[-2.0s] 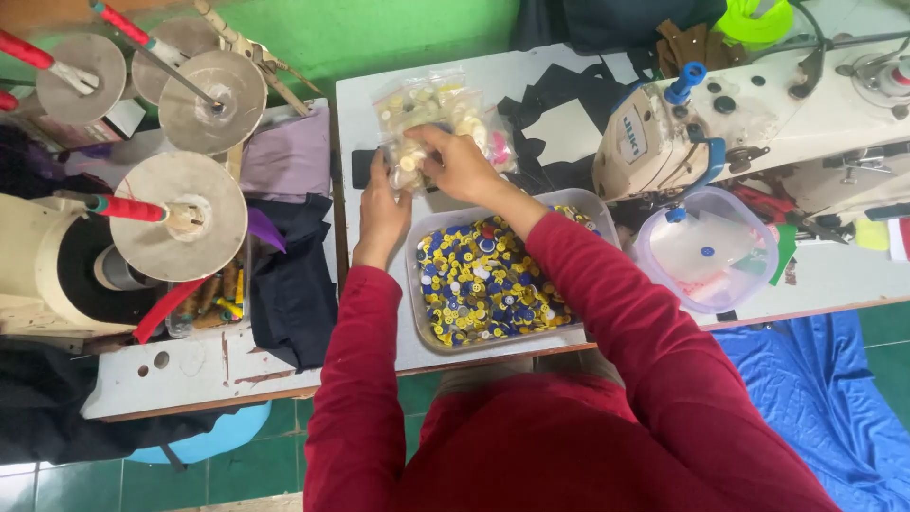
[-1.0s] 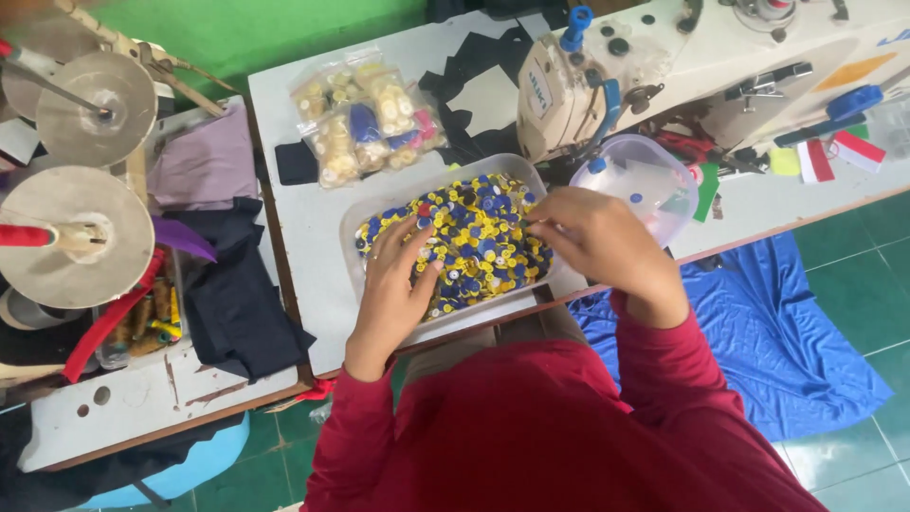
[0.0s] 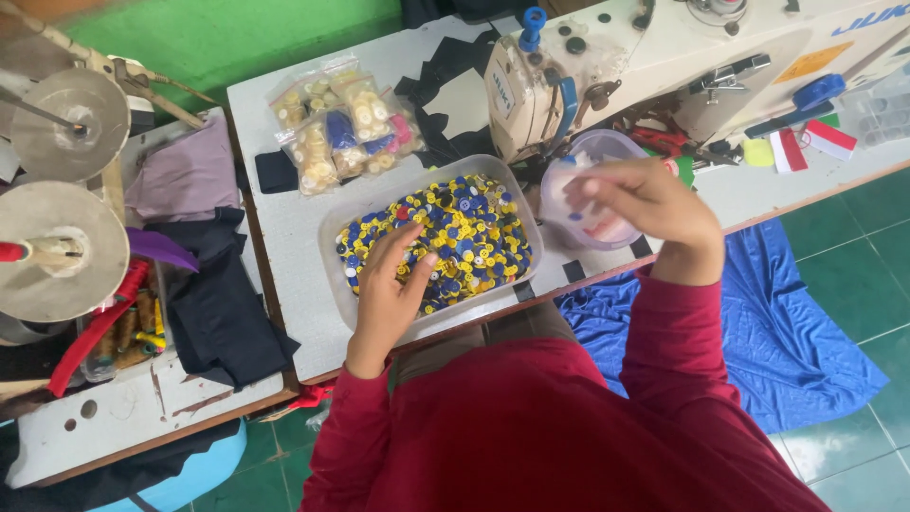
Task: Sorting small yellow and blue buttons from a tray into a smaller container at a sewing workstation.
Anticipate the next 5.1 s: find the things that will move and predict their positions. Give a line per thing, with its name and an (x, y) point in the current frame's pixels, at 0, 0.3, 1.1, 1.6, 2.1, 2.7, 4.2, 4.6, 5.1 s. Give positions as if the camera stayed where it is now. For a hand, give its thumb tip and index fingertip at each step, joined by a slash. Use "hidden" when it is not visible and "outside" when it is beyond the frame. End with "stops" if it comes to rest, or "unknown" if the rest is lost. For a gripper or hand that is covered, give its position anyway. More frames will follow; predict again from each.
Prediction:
small clear zip bag: (577, 198) (416, 248) (394, 250) (399, 245) (402, 248) (397, 257) (391, 259) stops
left hand: (432, 256)/(423, 226) (410, 239)/(420, 227) (401, 242)/(384, 262) (431, 258)/(391, 214) (436, 256)/(397, 213) (420, 261)/(394, 226) (414, 264)/(386, 233) stops
right hand: (588, 188)/(565, 191) (421, 239)/(416, 236) (401, 243)/(397, 237) (413, 241)/(409, 239) (410, 238)/(394, 228) (457, 239)/(449, 231) (444, 230)/(437, 229) (471, 253)/(467, 246) (452, 253)/(449, 249)

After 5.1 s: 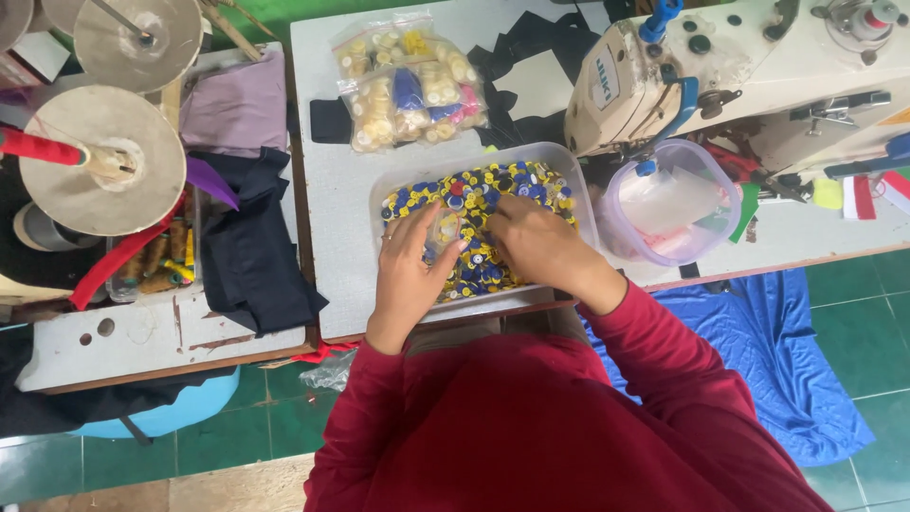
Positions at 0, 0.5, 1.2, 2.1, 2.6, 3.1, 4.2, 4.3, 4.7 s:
small clear zip bag: (442, 235) (443, 235) (440, 239) (416, 226) (436, 238) (423, 229) (433, 239) stops
left hand: (464, 240)/(439, 202) (464, 242)/(441, 203) (468, 242)/(445, 208) (436, 228)/(403, 196) (462, 239)/(438, 203) (443, 231)/(415, 197) (457, 239)/(436, 206) stops
right hand: (499, 239)/(496, 234) (506, 230)/(505, 227) (464, 230)/(457, 233) (471, 236)/(467, 236) (448, 223)/(438, 220) (468, 226)/(461, 228) (454, 231)/(449, 236) (459, 225)/(447, 232) (534, 197)/(522, 184)

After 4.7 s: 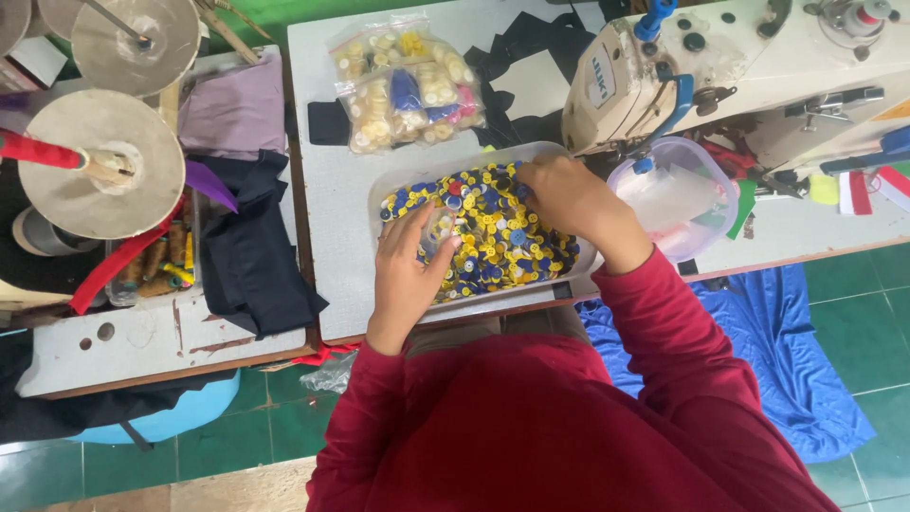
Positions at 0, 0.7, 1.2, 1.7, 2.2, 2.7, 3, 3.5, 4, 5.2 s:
blue button: hidden (492, 208) (448, 222) hidden hidden hidden hidden hidden hidden hidden
right hand: (531, 196)/(519, 183) (498, 211)/(485, 204) (453, 219)/(442, 215) (509, 181)/(498, 178) (522, 193)/(515, 187) (508, 212)/(505, 202) (494, 216)/(487, 213) (455, 218)/(441, 217) (445, 219)/(434, 220) (497, 205)/(488, 204)

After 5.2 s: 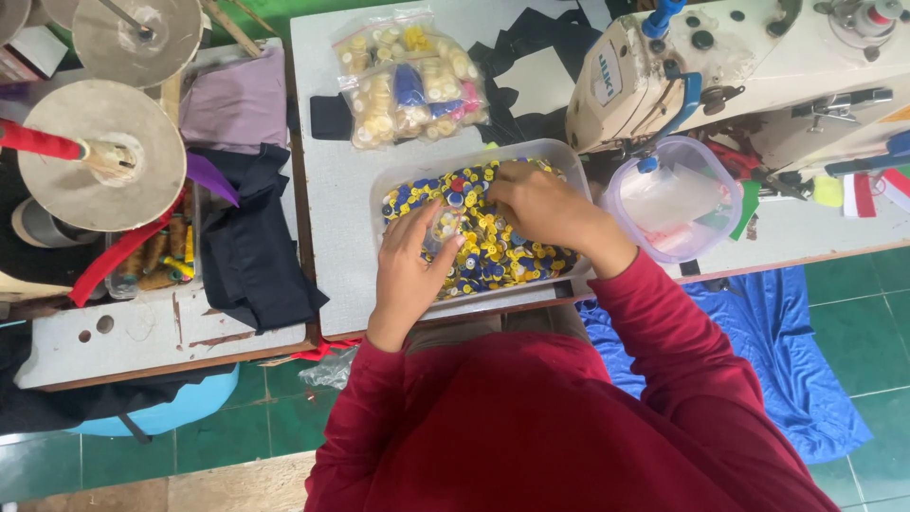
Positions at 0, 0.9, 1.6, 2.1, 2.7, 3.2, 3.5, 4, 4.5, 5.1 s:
right hand: (501, 202)/(492, 201) (470, 212)/(467, 210) (503, 178)/(493, 178) (496, 197)/(487, 191) (499, 196)/(486, 180) (469, 221)/(451, 219) (459, 233)/(440, 238) (509, 213)/(503, 210) (501, 198)/(504, 197) (462, 223)/(451, 225)

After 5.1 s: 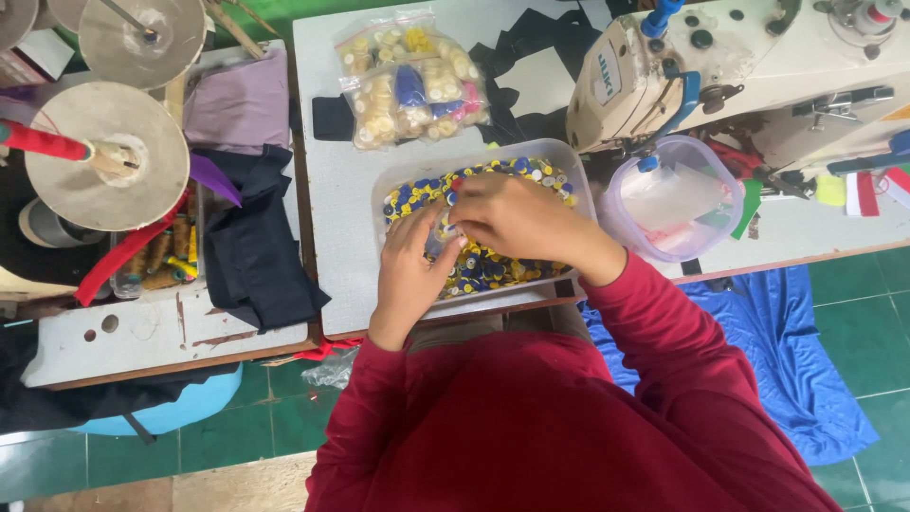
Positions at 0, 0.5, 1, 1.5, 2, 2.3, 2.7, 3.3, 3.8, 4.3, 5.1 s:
right hand: (464, 223)/(453, 225) (518, 222)/(507, 222) (515, 211)/(505, 209) (536, 209)/(523, 204) (541, 189)/(529, 181) (534, 215)/(516, 207) (533, 202)/(527, 193) (536, 219)/(535, 217) (528, 231)/(525, 227) (550, 201)/(543, 197) (538, 217)/(535, 213)

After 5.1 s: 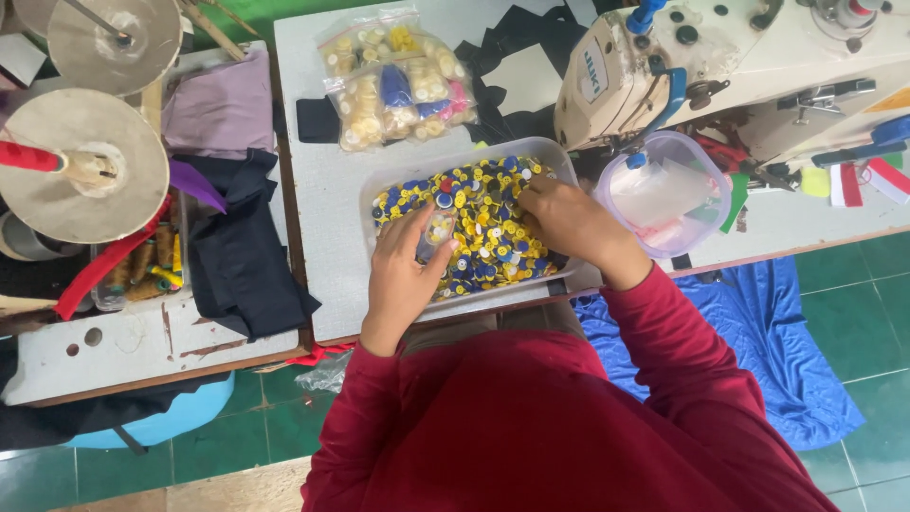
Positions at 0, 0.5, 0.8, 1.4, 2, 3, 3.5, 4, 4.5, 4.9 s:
right hand: (528, 215)/(525, 212) (477, 216)/(470, 218) (454, 240)/(450, 245) (520, 241)/(511, 245) (523, 224)/(512, 222) (510, 231)/(514, 224) (460, 216)/(457, 214) (461, 225)/(450, 224) (494, 206)/(477, 207) (531, 192)/(522, 189)

